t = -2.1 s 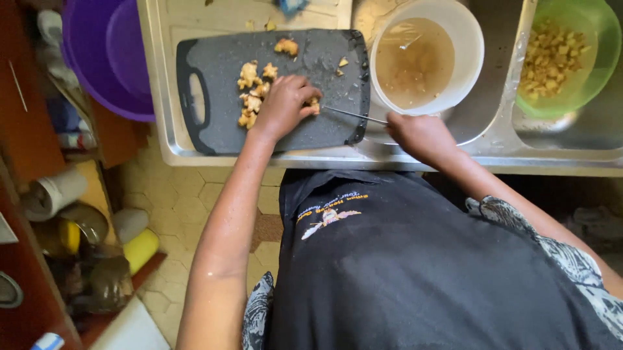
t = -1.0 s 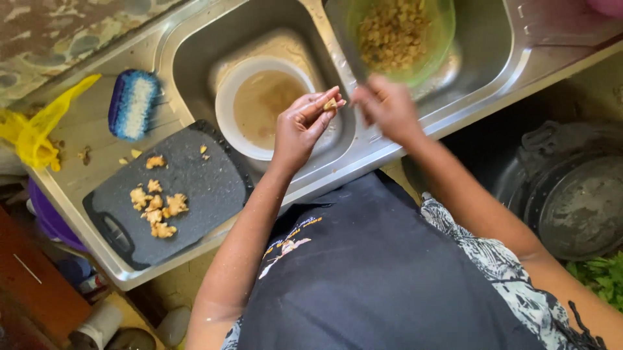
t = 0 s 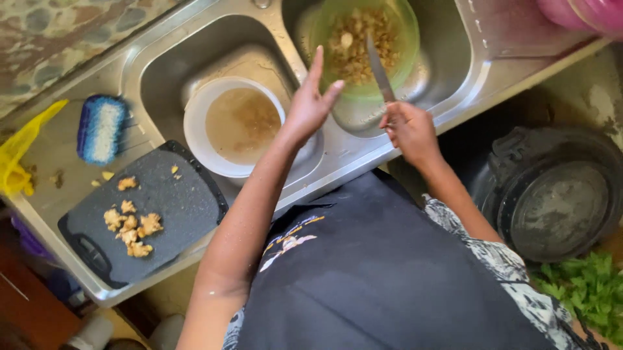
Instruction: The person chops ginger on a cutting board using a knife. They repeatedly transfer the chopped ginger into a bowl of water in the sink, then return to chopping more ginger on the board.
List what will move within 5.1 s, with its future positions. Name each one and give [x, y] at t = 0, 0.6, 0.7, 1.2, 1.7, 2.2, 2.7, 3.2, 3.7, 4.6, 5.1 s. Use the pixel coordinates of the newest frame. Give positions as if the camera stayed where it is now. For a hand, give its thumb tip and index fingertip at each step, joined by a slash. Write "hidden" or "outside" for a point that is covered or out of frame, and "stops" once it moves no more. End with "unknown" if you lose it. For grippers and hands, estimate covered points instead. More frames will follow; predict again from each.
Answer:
kitchen knife: [382, 78] [233, 113] [219, 151] [192, 202] [195, 201] [196, 200] [185, 213] [207, 204] [200, 193] [185, 198] [199, 190]
large knobbly ginger piece: [150, 224] [158, 220] [152, 215] [142, 224] [149, 218] [164, 213] [158, 221] [158, 220] [160, 207] [165, 202] [167, 206]
left hand: [343, 80]/[316, 45] [174, 223]/[156, 210] [173, 212]/[150, 206] [152, 220]/[148, 207] [155, 219]/[150, 211] [174, 217]/[162, 198] [168, 214]/[166, 207] [170, 212]/[167, 207] [177, 205]/[159, 199] [178, 204]/[175, 211] [177, 202]/[175, 201]
right hand: [390, 104]/[384, 125] [265, 134]/[259, 124] [249, 163]/[246, 156] [210, 208]/[220, 204] [213, 200]/[212, 197] [221, 198]/[217, 201] [206, 219]/[212, 216] [221, 214]/[228, 207] [230, 196]/[229, 197] [207, 219]/[214, 213] [223, 210]/[226, 199]

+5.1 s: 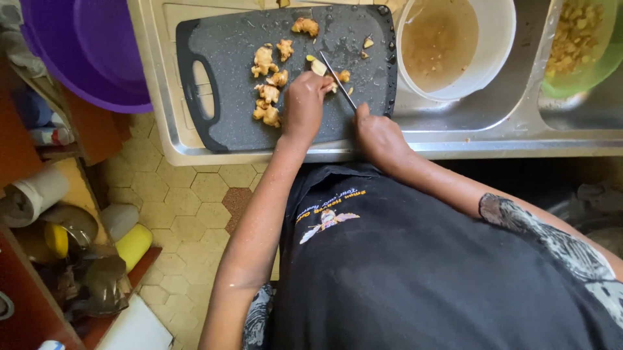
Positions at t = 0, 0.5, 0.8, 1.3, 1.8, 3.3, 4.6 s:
kitchen knife: [342, 87] [371, 97] [357, 101] [344, 102] [373, 97] [486, 84] [355, 89]
knobbly ginger piece: [272, 87] [272, 87] [272, 87] [272, 87] [272, 87] hidden [333, 74]
left hand: [334, 88]/[333, 85] [324, 118]/[323, 90] [328, 109]/[317, 94] [324, 102]/[315, 89] [345, 89]/[300, 55] [296, 51]/[289, 30] [329, 86]/[339, 70]
right hand: [359, 124]/[365, 113] [394, 134]/[401, 124] [380, 131]/[389, 130] [374, 134]/[376, 131] [392, 131]/[398, 120] [496, 117]/[501, 114] [395, 112]/[389, 105]

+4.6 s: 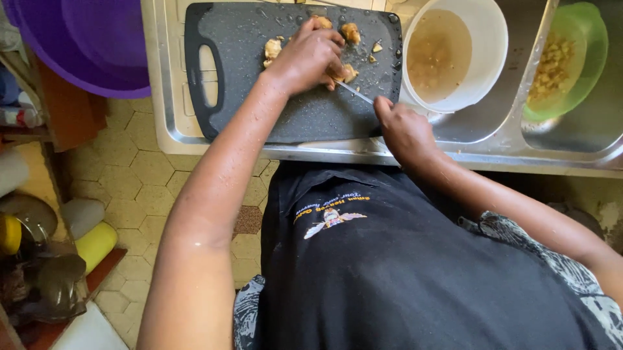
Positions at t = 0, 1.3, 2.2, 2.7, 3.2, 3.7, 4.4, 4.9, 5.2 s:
kitchen knife: [357, 93] [355, 100] [519, 129] outside [533, 95] [408, 81] [387, 86] [373, 92] [379, 99]
knobbly ginger piece: [340, 75] [341, 80] [306, 80] [529, 75] hidden hidden hidden hidden hidden
left hand: [334, 87]/[344, 72] [335, 85]/[348, 70] [315, 91]/[322, 77] [554, 64]/[541, 56] [340, 54]/[341, 36] [352, 77]/[360, 54] [355, 73]/[356, 69] [369, 73]/[369, 72] [364, 77]/[367, 72]
right hand: [394, 119]/[389, 112] [364, 124]/[374, 120] [515, 151]/[514, 149] [618, 150]/[612, 156] [541, 134]/[543, 127] [436, 104]/[439, 95] [408, 115]/[410, 107] [382, 120]/[388, 111] [401, 123]/[401, 116]

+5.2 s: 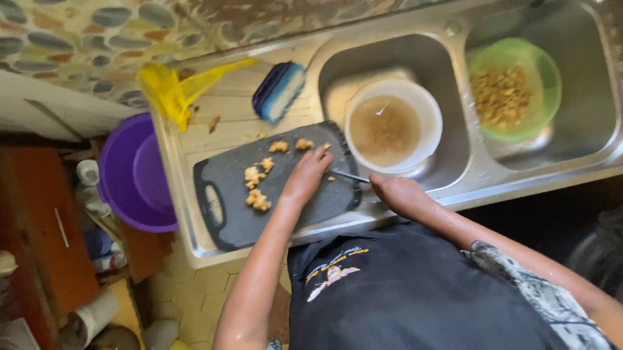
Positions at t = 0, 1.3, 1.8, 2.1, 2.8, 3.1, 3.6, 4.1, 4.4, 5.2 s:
kitchen knife: [350, 176] [380, 168] [325, 177] [320, 178] [410, 168] [514, 153] [411, 154] [321, 189] [322, 192] [341, 174]
knobbly ginger piece: [258, 200] [258, 200] [258, 200] [258, 200] [258, 200] [258, 200] [275, 195] [293, 189] [292, 190] [297, 176]
brown ginger chunk: [304, 144] [304, 167] [292, 178] [290, 173] [326, 161] [484, 108] hidden hidden hidden hidden
left hand: [329, 166]/[329, 162] [314, 167]/[306, 159] [300, 184]/[302, 164] [300, 186]/[302, 156] [326, 157]/[330, 153] [460, 105]/[455, 110] [278, 178]/[266, 170] [303, 203]/[294, 180] [296, 203]/[296, 185] [320, 185]/[290, 167]
right hand: [376, 189]/[375, 183] [407, 183]/[411, 177] [353, 187]/[357, 186] [344, 192]/[348, 192] [420, 193]/[426, 193] [506, 180]/[502, 187] [434, 176]/[433, 177] [348, 196]/[352, 195] [350, 198]/[354, 197] [367, 195]/[371, 193]

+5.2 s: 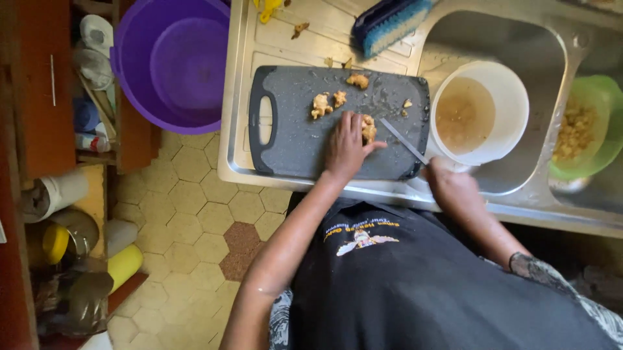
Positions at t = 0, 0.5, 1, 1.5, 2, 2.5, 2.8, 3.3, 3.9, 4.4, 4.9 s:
kitchen knife: [407, 144] [386, 151] [378, 146] [378, 149] [470, 158] [622, 170] outside [470, 141] [365, 130] [369, 132] [367, 136]
knobbly ginger piece: [367, 127] [364, 135] [362, 133] [368, 143] [372, 141] [475, 130] outside hidden hidden hidden hidden
pale knobbly ginger piece: [321, 106] [321, 106] [321, 106] [321, 106] [321, 106] [321, 106] [321, 106] [329, 109] [337, 113] [342, 115] [343, 115]
left hand: [386, 146]/[363, 116] [370, 136]/[374, 128] [365, 141]/[371, 133] [368, 136]/[373, 142] [385, 160]/[380, 128] [477, 123]/[469, 114] [619, 93]/[565, 112] [326, 111]/[323, 95] [335, 126]/[338, 108] [342, 134]/[339, 113] [336, 120]/[354, 106]
right hand: [426, 174]/[433, 174] [400, 176]/[408, 173] [388, 165]/[394, 153] [394, 172]/[395, 163] [481, 190]/[484, 185] [605, 199]/[599, 201] [620, 203]/[611, 206] [492, 172]/[494, 164] [387, 153]/[395, 154] [398, 156]/[398, 148] [384, 159]/[390, 156]

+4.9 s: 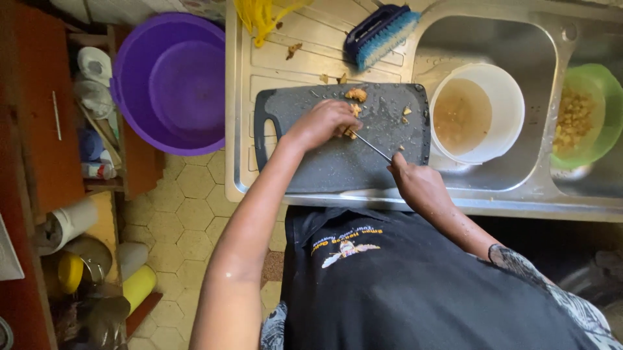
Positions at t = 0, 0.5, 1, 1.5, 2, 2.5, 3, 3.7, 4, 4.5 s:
kitchen knife: [374, 148] [370, 141] [376, 150] [489, 163] [602, 166] [464, 146] [389, 139] [447, 147] [518, 141] [542, 133]
pale knobbly ginger piece: [349, 130] [349, 126] [349, 132] [374, 146] [616, 125] hidden hidden hidden hidden hidden
small ginger knob: [355, 109] [355, 109] [355, 109] [355, 109] [355, 109] [353, 117] [363, 123] [427, 158] [502, 151] hidden
curved brown ginger piece: [356, 94] [356, 94] [356, 94] [356, 94] [356, 94] [356, 94] [356, 94] [356, 94] [356, 94] [378, 121]
left hand: [342, 135]/[358, 121] [358, 129]/[358, 130] [354, 117]/[359, 128] [377, 145]/[381, 135] [585, 114]/[580, 108] [350, 123]/[353, 110] [364, 136]/[365, 122] [420, 165]/[424, 147] [440, 122]/[438, 112] [381, 132]/[382, 107]
right hand: [392, 170]/[399, 166] [387, 159]/[391, 156] [405, 183]/[404, 166] [494, 194]/[498, 197] [589, 200]/[586, 205] [488, 173]/[487, 165] [415, 157]/[415, 154] [434, 163]/[431, 164] [500, 148]/[490, 150] [535, 144]/[529, 144]

